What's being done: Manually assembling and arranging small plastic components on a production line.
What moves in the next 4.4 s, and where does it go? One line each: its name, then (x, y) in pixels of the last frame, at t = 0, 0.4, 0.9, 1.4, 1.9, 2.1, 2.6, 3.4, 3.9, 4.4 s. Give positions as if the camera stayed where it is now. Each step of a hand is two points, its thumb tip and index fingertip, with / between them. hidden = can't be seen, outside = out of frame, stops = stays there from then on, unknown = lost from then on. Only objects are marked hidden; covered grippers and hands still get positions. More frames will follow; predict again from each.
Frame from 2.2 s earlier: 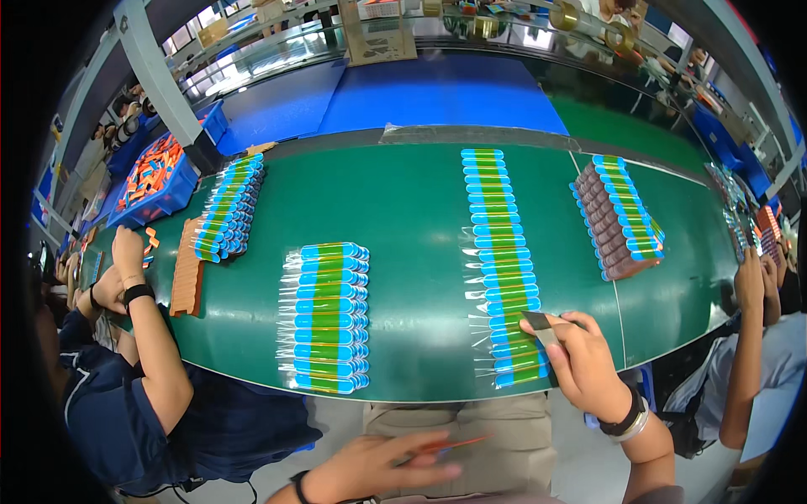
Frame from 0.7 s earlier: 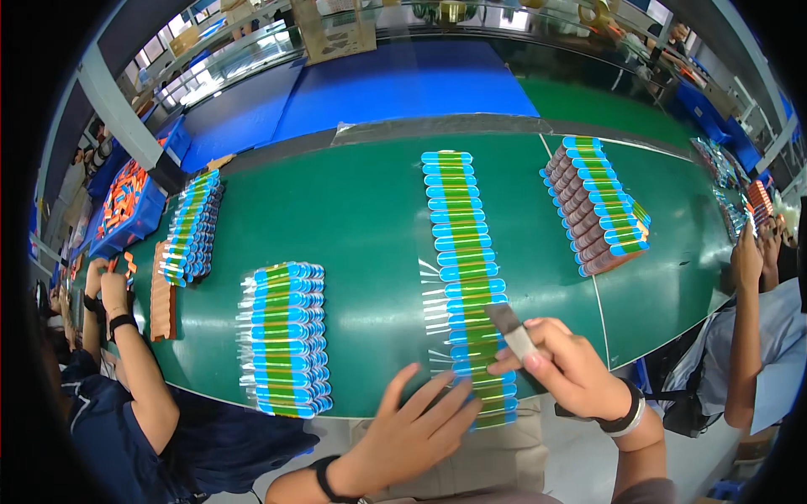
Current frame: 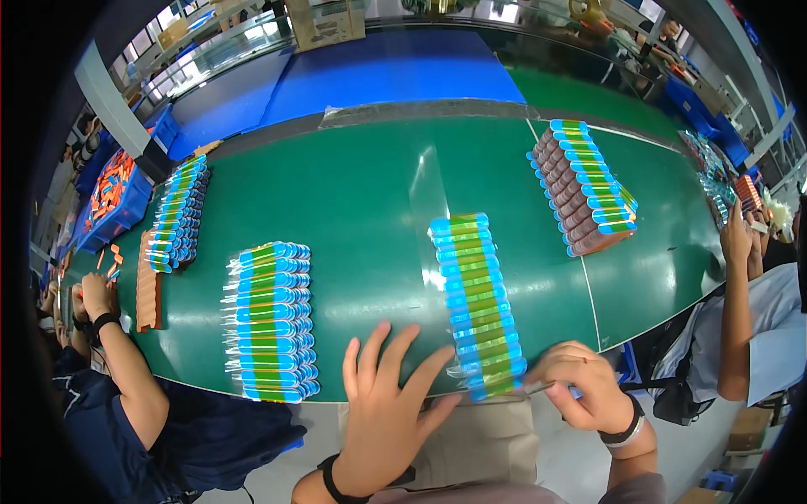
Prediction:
metal cutter blade with taped handle: (535, 388) (476, 416) (467, 407) (518, 462) (443, 420) (440, 417) (431, 412) (471, 334) (493, 291) (488, 296)
strip of blue-green sticks: (494, 388) (479, 401) (480, 392) (465, 399) (461, 404) (458, 409) (448, 422) (416, 442) (387, 459) (251, 292)
strip of blue-green sticks: (474, 292) (449, 319) (449, 319) (449, 319) (449, 319) (449, 319) (449, 319) (459, 324) (481, 285) (480, 288)
left hand: (449, 400)/(447, 355) (439, 423)/(439, 385) (438, 421)/(434, 383) (442, 440)/(444, 400) (413, 424)/(415, 383) (415, 423)/(417, 383) (417, 421)/(416, 383) (424, 417)/(438, 384) (329, 494)/(324, 462) (205, 269)/(226, 248)
right hand: (543, 395)/(529, 388) (538, 422)/(511, 409) (501, 414)/(480, 401) (548, 440)/(540, 439) (498, 426)/(478, 416) (497, 423)/(472, 413) (482, 424)/(455, 409) (502, 352)/(485, 329) (521, 310)/(508, 296) (518, 314)/(497, 293)

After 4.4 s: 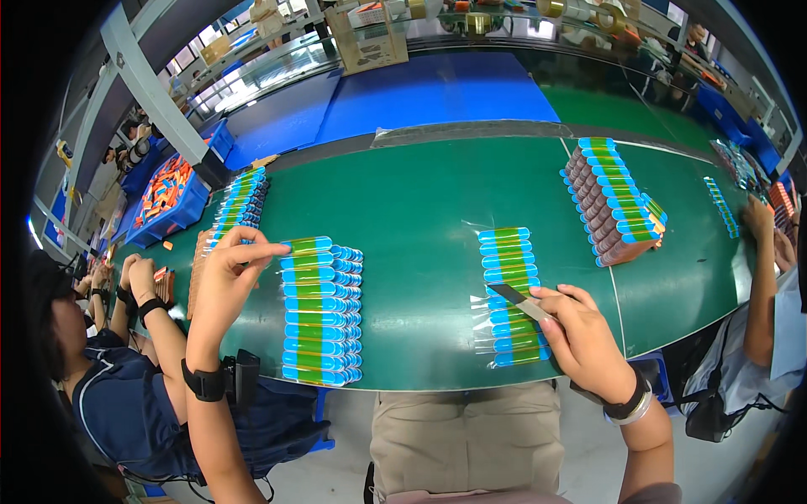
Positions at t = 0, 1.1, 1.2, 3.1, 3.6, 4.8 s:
stack of taped blue-green strips: (320, 312) (325, 284) (326, 276) (325, 193) stops
strip of blue-green sticks: (513, 295) (492, 349) stops
left hand: (265, 266)/(287, 250) (331, 356)/(373, 339) (332, 346)/(371, 328) (477, 368)/(490, 321) (472, 370)/(489, 324) unknown
right hand: (546, 319)/(527, 299) (539, 326)/(530, 307) (540, 326)/(530, 306) (481, 275)/(482, 259) (481, 283)/(477, 262) (483, 282)/(480, 263)

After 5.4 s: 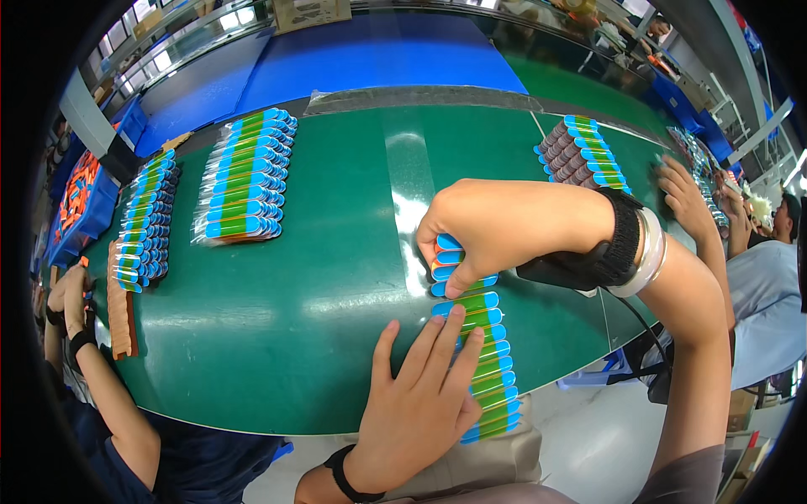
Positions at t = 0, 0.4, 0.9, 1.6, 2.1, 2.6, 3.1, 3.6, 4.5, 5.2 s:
strip of blue-green sticks: (454, 262) (449, 267) (447, 266) (464, 201) (444, 232) (442, 293) (442, 316) stops
strip of blue-green sticks: hidden hidden hidden hidden hidden hidden (541, 141) (430, 174) (426, 165) (426, 128)
left hand: (457, 391)/(470, 336) (457, 391)/(470, 336) (452, 391)/(471, 338) (451, 394)/(474, 343) (455, 402)/(474, 351) (437, 424)/(462, 395) (422, 307)/(435, 229) (422, 318)/(428, 236) stops
right hand: (455, 293)/(441, 258) (457, 300)/(438, 267) (451, 291)/(441, 251) (479, 129)/(471, 131) (433, 148)/(432, 139) (603, 159)/(596, 142) (502, 146)/(511, 95) (426, 196)/(426, 179) (420, 182)/(417, 160) (441, 87)/(424, 76)

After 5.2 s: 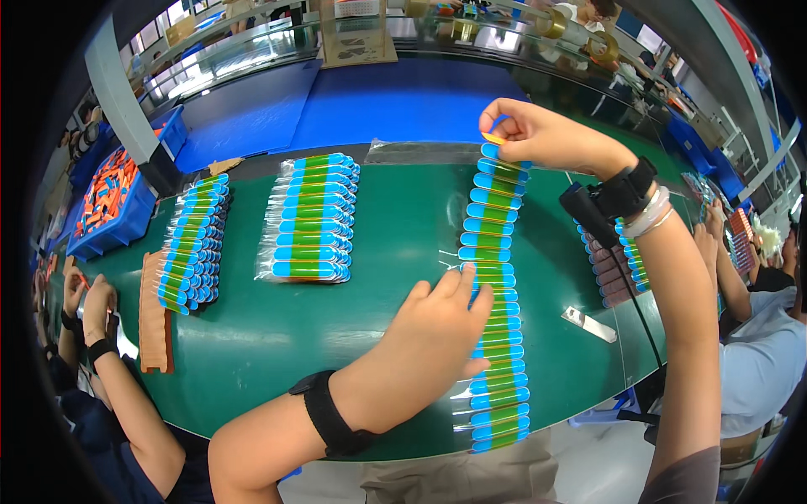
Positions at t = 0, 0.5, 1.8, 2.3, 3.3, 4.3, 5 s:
strip of blue-green sticks: (497, 358) (497, 358) (497, 358) (468, 390) (481, 386) stops
strip of blue-green sticks: (497, 199) (482, 194) (473, 216) (472, 252) (477, 271) stops
strip of blue-green sticks: hidden hidden (622, 220) (579, 155) (475, 177) (457, 200) (452, 201)
strip of blue-green sticks with orange backs: hidden hidden hidden (605, 255) (566, 273) stops
left hand: (477, 361)/(485, 291) (478, 367)/(483, 296) (465, 327)/(483, 282) (464, 316)/(473, 268) (476, 341)/(458, 274) (477, 341)/(458, 275) (473, 340)/(468, 268)
right hand: (500, 155)/(485, 141) (478, 136)/(462, 131) (622, 207)/(619, 192) (579, 143)/(585, 118) (451, 167)/(454, 184) (451, 216)/(453, 200) (450, 220)/(450, 195)

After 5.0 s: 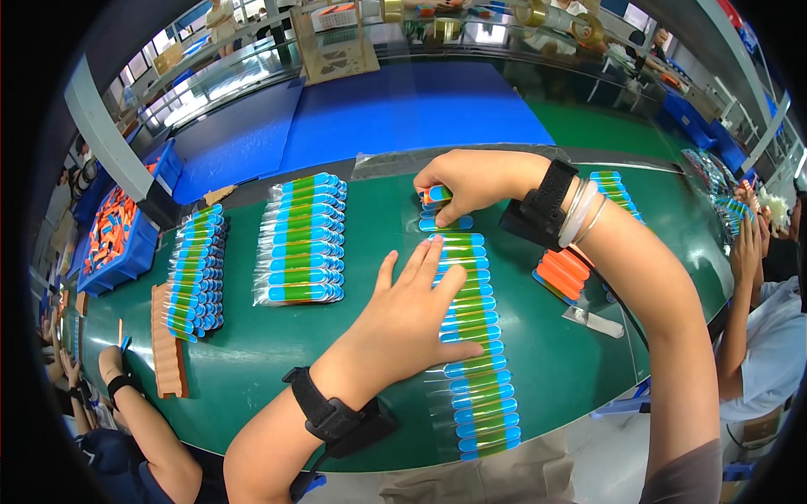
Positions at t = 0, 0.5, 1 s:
strip of blue-green sticks: (441, 208) (457, 176) (455, 169)
right hand: (441, 227)/(439, 202) (447, 157)/(449, 147) (451, 141)/(445, 130)

